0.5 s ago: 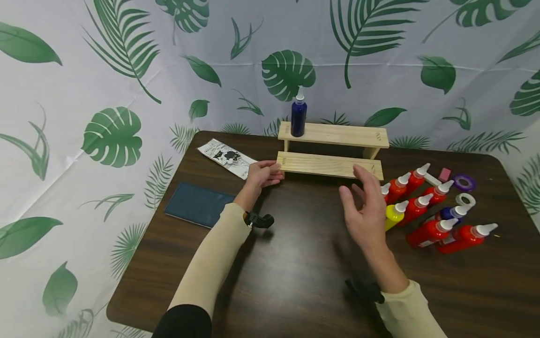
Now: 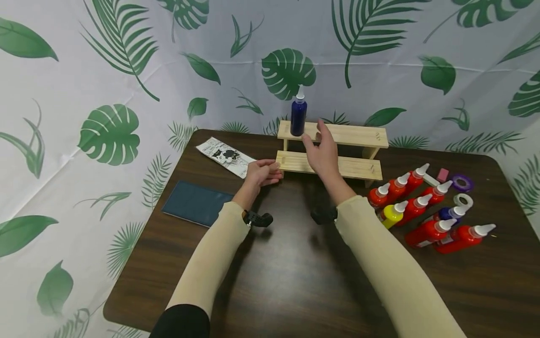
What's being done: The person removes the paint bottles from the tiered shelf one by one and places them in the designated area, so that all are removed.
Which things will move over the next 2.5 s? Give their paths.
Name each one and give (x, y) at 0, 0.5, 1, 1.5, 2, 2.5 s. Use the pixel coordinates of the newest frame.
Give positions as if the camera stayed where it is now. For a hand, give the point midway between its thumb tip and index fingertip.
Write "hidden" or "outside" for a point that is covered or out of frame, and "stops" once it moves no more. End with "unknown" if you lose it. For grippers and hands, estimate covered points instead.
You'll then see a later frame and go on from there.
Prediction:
blue paint bottle with white cap: (298, 115) (298, 114) (298, 129) (340, 202) (411, 247) (406, 237)
right hand: (314, 126) (301, 104) (301, 121) (345, 198) (417, 241) (412, 234)

